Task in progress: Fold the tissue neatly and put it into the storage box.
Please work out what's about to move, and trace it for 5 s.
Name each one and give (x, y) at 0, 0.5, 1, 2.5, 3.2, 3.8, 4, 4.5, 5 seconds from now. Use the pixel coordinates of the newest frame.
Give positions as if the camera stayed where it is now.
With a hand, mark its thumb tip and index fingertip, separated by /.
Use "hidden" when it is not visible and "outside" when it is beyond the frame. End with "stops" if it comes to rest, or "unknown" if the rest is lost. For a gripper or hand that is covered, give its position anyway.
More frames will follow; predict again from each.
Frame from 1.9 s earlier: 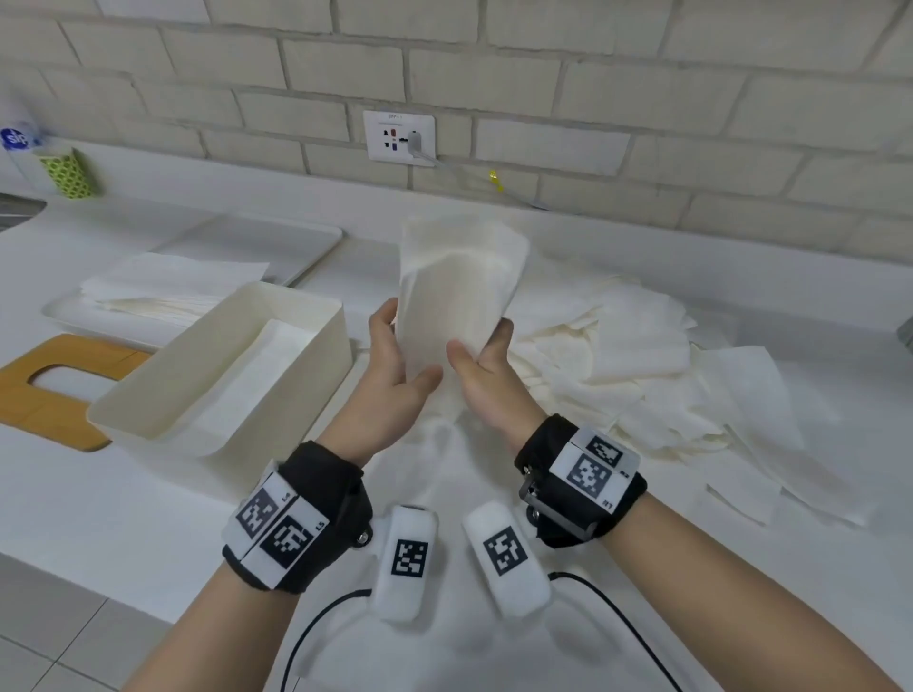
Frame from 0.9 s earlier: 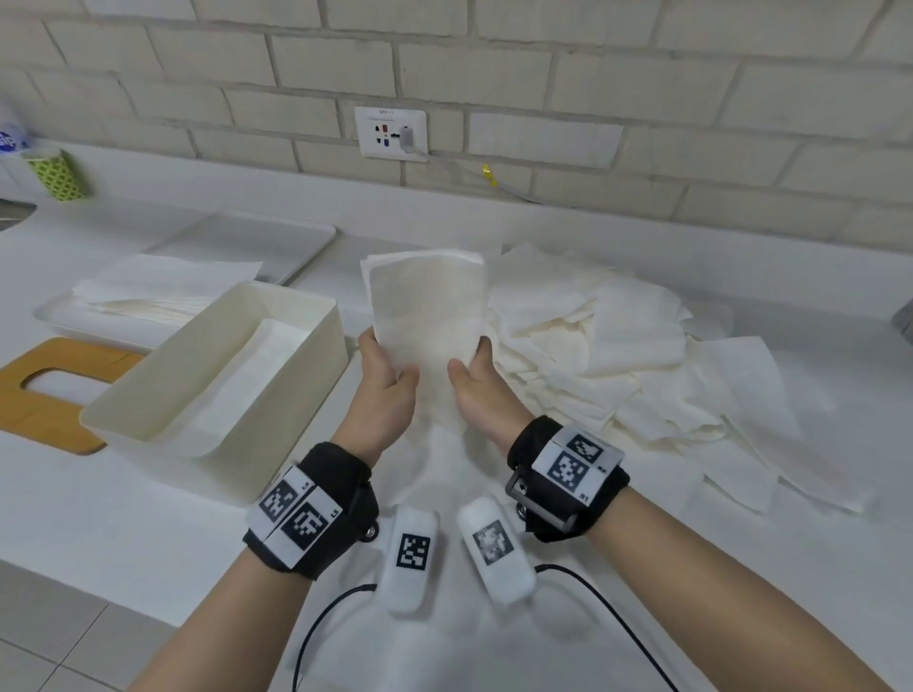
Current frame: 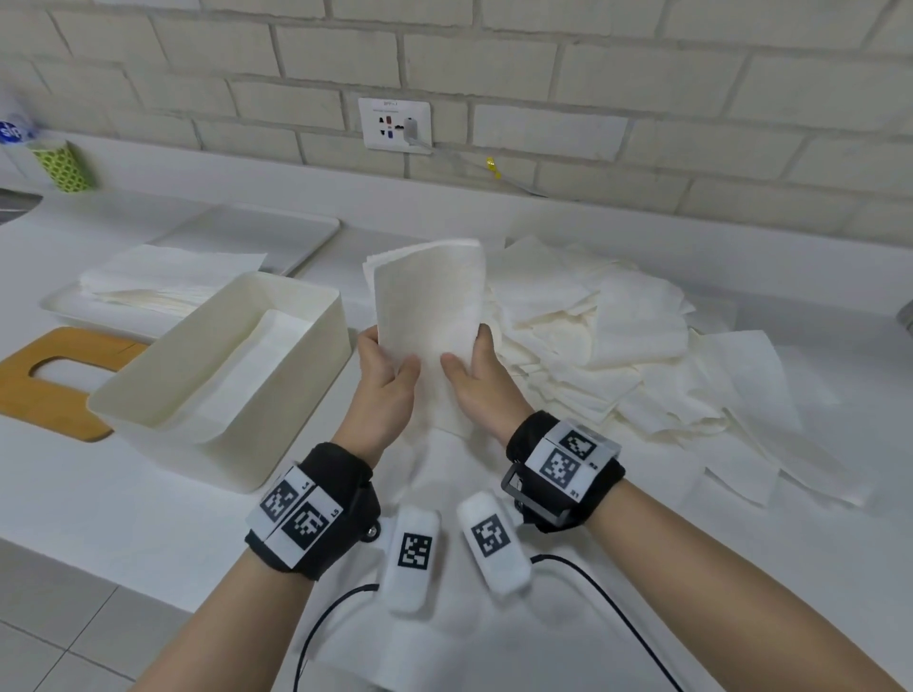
stack of white tissues: (428, 317) (421, 359) (424, 380) (313, 319) (247, 366) (247, 372) (255, 369) (246, 374) (244, 372)
left hand: (409, 350)/(393, 329) (386, 371)/(385, 341) (390, 386)/(386, 362) (273, 360)/(275, 318) (189, 423)/(211, 384) (217, 389)/(207, 399) (253, 426)/(255, 396) (224, 446)/(273, 423) (251, 426)/(239, 442)
right hand: (448, 349)/(455, 333) (472, 332)/(458, 328) (474, 360)/(458, 347) (389, 226)/(371, 204) (305, 299)/(296, 308) (303, 342)/(311, 339) (300, 363)/(264, 342) (298, 355)/(281, 350) (278, 356)/(287, 356)

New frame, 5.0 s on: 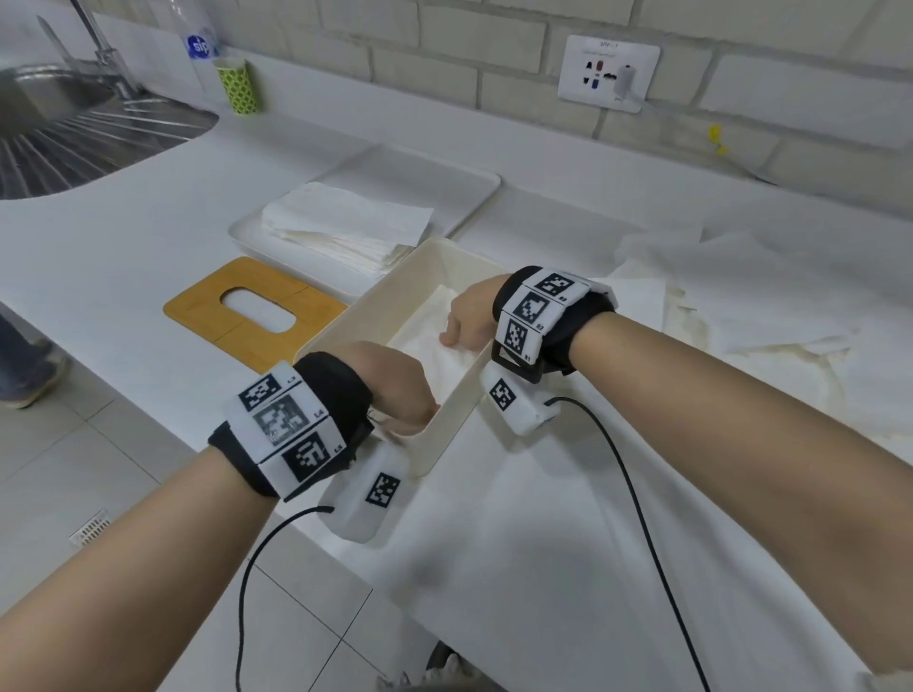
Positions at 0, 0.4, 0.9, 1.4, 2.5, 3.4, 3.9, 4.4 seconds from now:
stack of white tissues: hidden hidden hidden (597, 319) (647, 360) (577, 410) (607, 397) (663, 346)
left hand: (434, 409)/(414, 418) (430, 406)/(404, 407) (570, 377)/(575, 381) (602, 419)/(582, 362) (639, 324)/(658, 338) (559, 378)/(581, 380) (570, 355)/(615, 305) (688, 290)/(704, 276)
right hand: (454, 331)/(454, 329) (445, 351)/(458, 337) (594, 340)/(582, 333) (626, 398)/(610, 389) (663, 364)/(663, 346) (623, 352)/(625, 352) (750, 260)/(748, 229) (864, 325)/(831, 287)

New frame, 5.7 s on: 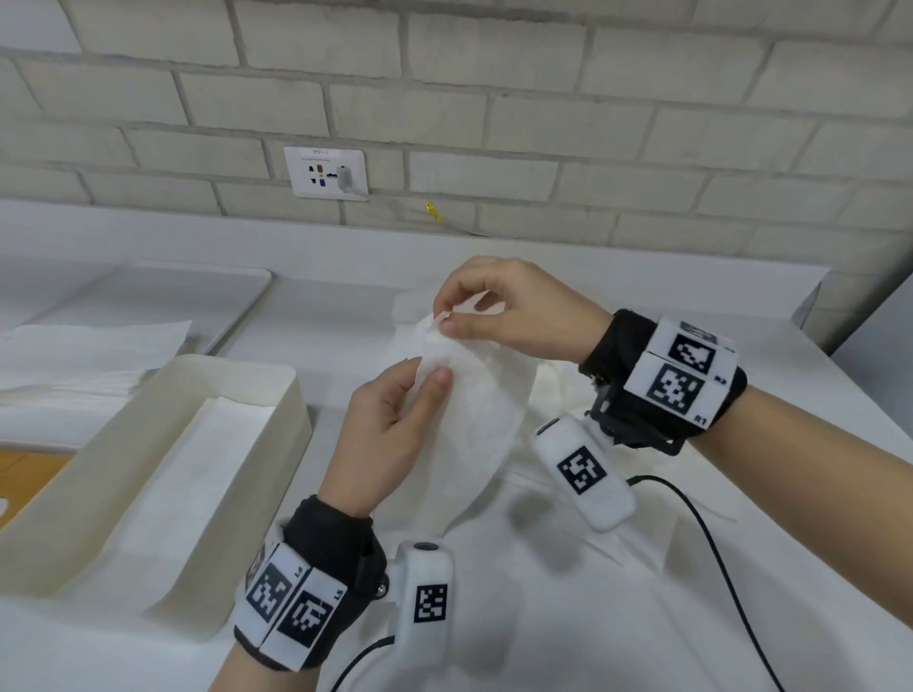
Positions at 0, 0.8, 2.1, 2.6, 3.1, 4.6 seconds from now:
stack of white tissues: (456, 421) (477, 411) (500, 436) (487, 427) (546, 401) (463, 406)
left hand: (447, 366)/(432, 410) (433, 356)/(431, 398) (480, 397)/(484, 383) (468, 398)/(444, 323) (471, 338)/(523, 350) (445, 385)/(394, 311)
right hand: (436, 320)/(437, 320) (442, 327)/(452, 320) (631, 511)/(584, 479) (623, 379)/(615, 370) (586, 301)/(580, 315) (584, 349)/(581, 353)

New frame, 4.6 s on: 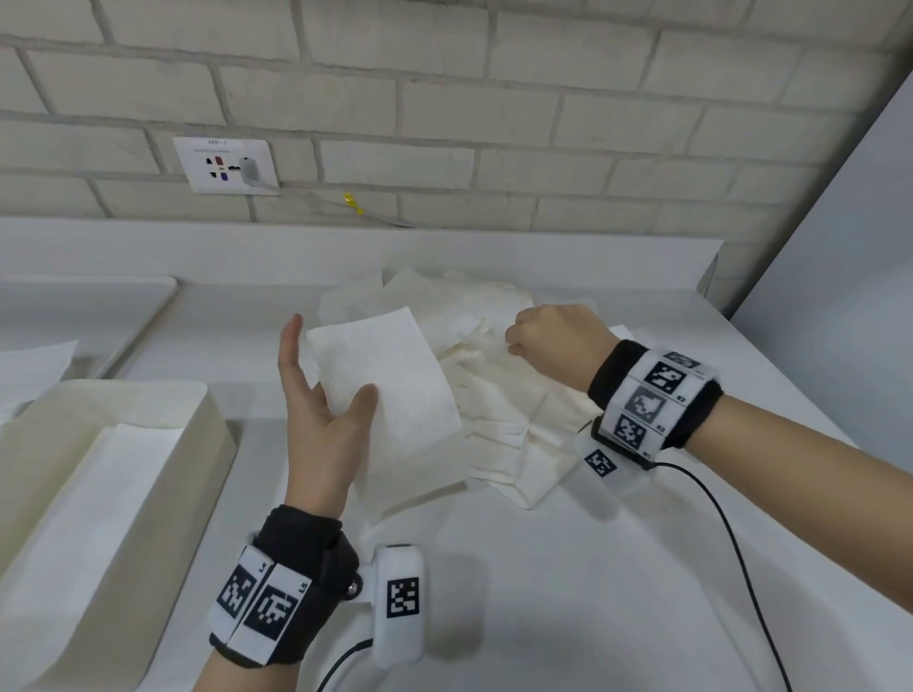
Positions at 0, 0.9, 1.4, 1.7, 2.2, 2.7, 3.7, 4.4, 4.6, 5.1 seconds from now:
stack of white tissues: (392, 404) (413, 399) (436, 371) (438, 386) (429, 392) (450, 391) (410, 394) (336, 359) (314, 363) (309, 386)
left hand: (373, 384)/(308, 311) (388, 344)/(431, 339) (385, 338)/(415, 362) (399, 353)/(429, 375) (379, 353)/(421, 384) (410, 346)/(438, 364) (371, 335)/(392, 333) (308, 435)/(298, 396) (318, 435)/(282, 375) (286, 420)/(266, 399)
right hand: (511, 333)/(509, 337) (502, 251)/(489, 254) (461, 292)/(464, 265) (457, 287)/(460, 256) (471, 297)/(464, 308) (479, 309)/(479, 312) (422, 330)/(433, 307) (370, 364)/(371, 354) (334, 374)/(343, 355) (339, 396)/(341, 378)

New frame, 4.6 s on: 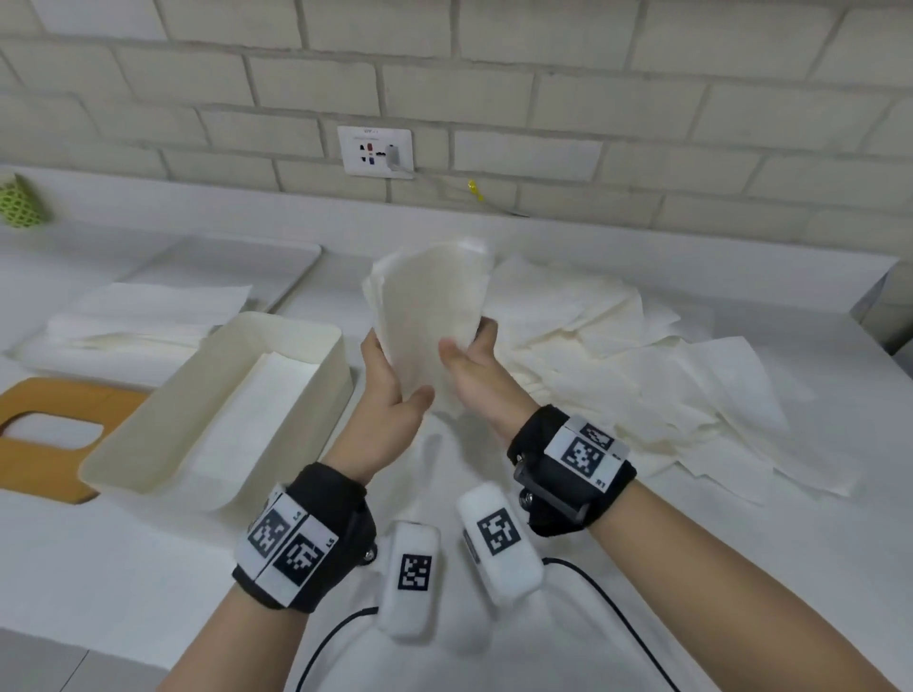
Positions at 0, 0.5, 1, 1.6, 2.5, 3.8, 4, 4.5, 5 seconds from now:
stack of white tissues: (431, 321) (422, 341) (421, 321) (429, 354) (428, 383) (359, 359) (276, 325) (254, 412) (255, 416)
left hand: (425, 384)/(404, 328) (401, 367)/(388, 347) (403, 354)/(393, 341) (393, 342)/(362, 298) (392, 398)/(393, 374) (325, 401)/(341, 331) (219, 375)/(238, 346) (192, 484)/(216, 437) (214, 489)/(221, 460)
right hand: (446, 333)/(456, 319) (447, 354)/(450, 339) (451, 349)/(454, 333) (460, 356)/(449, 332) (483, 347)/(466, 340) (419, 273)/(411, 259) (361, 235)/(332, 230) (306, 346)/(295, 351) (300, 364)/(304, 365)

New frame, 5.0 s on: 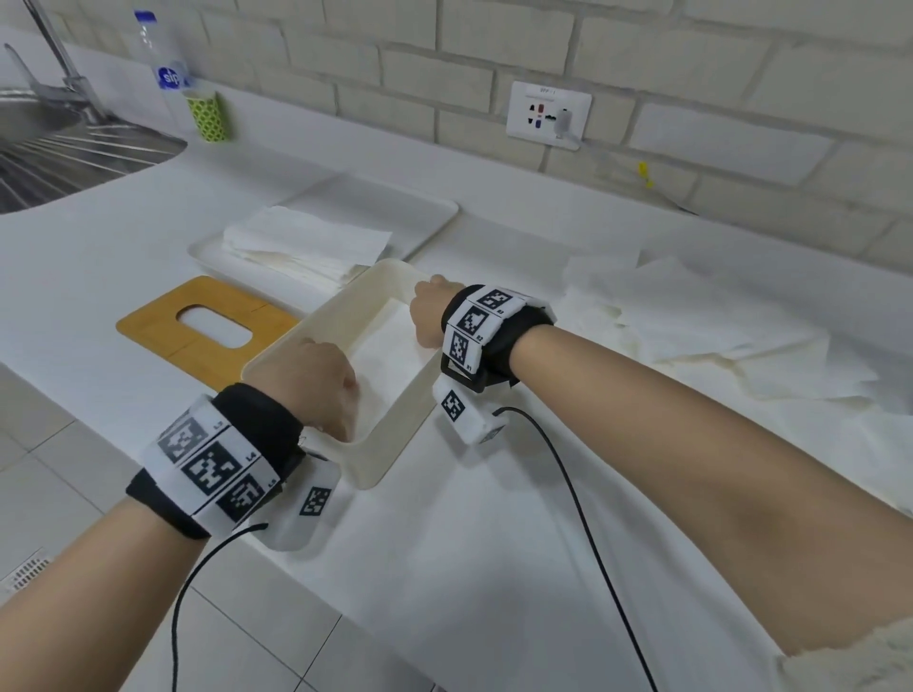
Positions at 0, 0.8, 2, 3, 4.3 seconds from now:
stack of white tissues: (385, 362) (441, 357) stops
white tissue sheet: hidden (715, 483) (744, 472) (791, 406) (799, 387)
left hand: (338, 420)/(346, 394) (695, 485)/(695, 457) (746, 441)/(755, 435) (751, 476)/(752, 481) (665, 368)/(726, 358)
right hand: (429, 321)/(430, 322) (717, 538)/(738, 517) (784, 444)/(752, 438) (809, 384)/(798, 384) (842, 370)/(871, 345)

